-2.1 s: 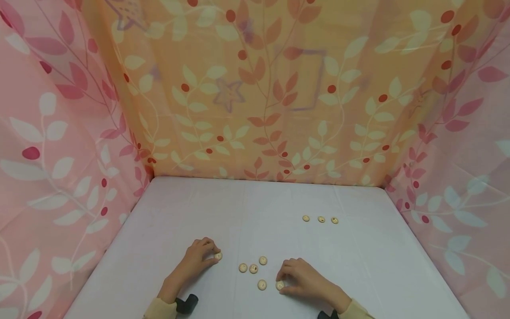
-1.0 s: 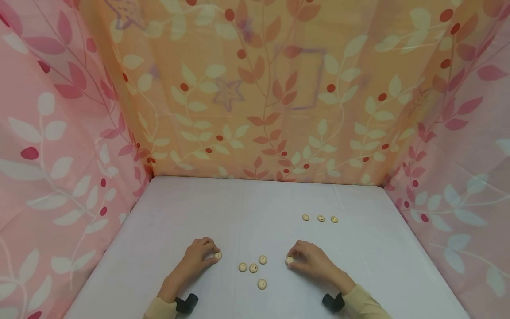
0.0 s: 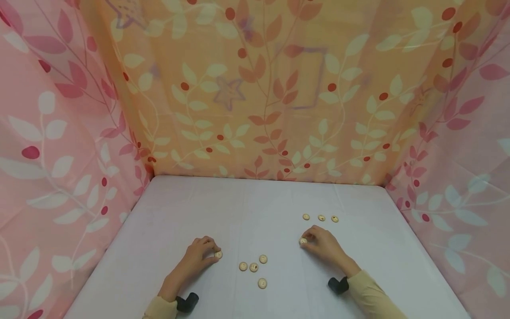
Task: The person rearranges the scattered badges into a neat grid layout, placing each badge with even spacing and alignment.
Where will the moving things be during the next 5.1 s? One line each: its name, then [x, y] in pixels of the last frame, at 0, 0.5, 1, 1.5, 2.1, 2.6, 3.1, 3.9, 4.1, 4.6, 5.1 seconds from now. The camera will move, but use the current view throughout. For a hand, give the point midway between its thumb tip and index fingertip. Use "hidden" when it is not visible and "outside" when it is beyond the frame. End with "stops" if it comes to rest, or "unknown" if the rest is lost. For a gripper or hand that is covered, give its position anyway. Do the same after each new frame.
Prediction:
round wooden badge: [303, 242] [306, 237] [308, 233] stops
right hand: [302, 244] [305, 238] [307, 233] [307, 231] [307, 231] [307, 231] [305, 235] [292, 244] [287, 246] [276, 250] [268, 257]

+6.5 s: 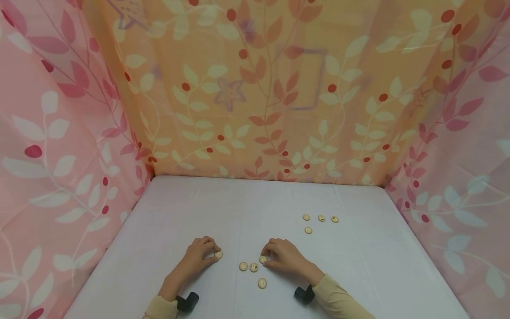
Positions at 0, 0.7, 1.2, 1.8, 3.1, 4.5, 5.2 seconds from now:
round wooden badge: [263, 260] [267, 259] [276, 257] [289, 252] [316, 240] [325, 231] [325, 232]
right hand: [261, 261] [265, 261] [274, 260] [288, 254] [316, 241] [325, 233] [315, 239]

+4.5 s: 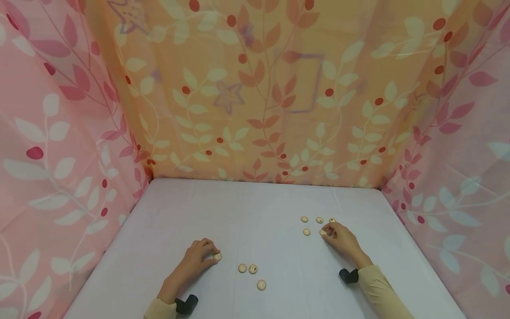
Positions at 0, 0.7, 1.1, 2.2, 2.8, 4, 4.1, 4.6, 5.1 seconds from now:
round wooden badge: [261, 285] [261, 285] [261, 285] [261, 285] [261, 285] [262, 285] [262, 284] [269, 279] [280, 273]
right hand: [323, 234] [313, 240] [302, 245] [271, 267] [262, 280] [260, 288] [261, 288] [267, 283] [279, 275]

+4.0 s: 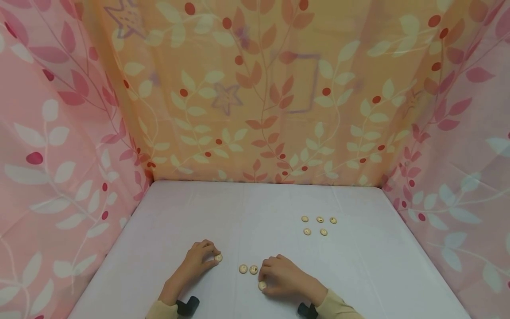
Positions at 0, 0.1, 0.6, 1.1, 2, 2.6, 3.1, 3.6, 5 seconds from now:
round wooden badge: [262, 285] [263, 284] [269, 280] [280, 273] [301, 262] [312, 253] [320, 246] [330, 241] [338, 232]
right hand: [260, 289] [261, 288] [267, 283] [279, 275] [299, 264] [311, 256] [320, 249] [330, 243] [338, 234]

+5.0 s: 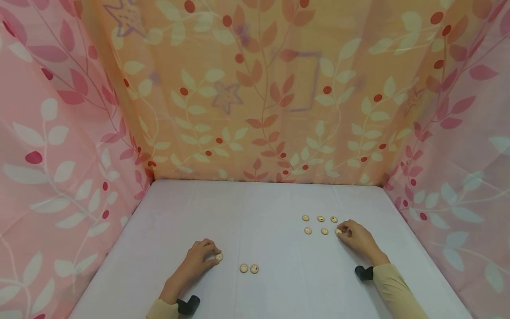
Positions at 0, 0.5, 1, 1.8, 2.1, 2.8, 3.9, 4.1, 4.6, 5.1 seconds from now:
right hand: [339, 233] [335, 232] [323, 233] [301, 237] [292, 241] [273, 252] [251, 269] stops

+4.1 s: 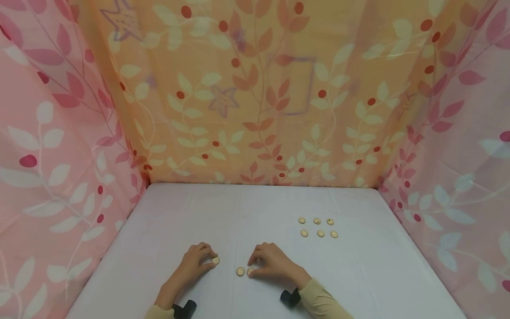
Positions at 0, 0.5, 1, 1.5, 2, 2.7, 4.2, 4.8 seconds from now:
round wooden badge with dark mark: [250, 272] [251, 271] [252, 270] [259, 265] [271, 259] [289, 255] [308, 250] [308, 248]
right hand: [248, 272] [249, 274] [250, 273] [257, 268] [270, 262] [288, 258] [307, 252] [306, 252]

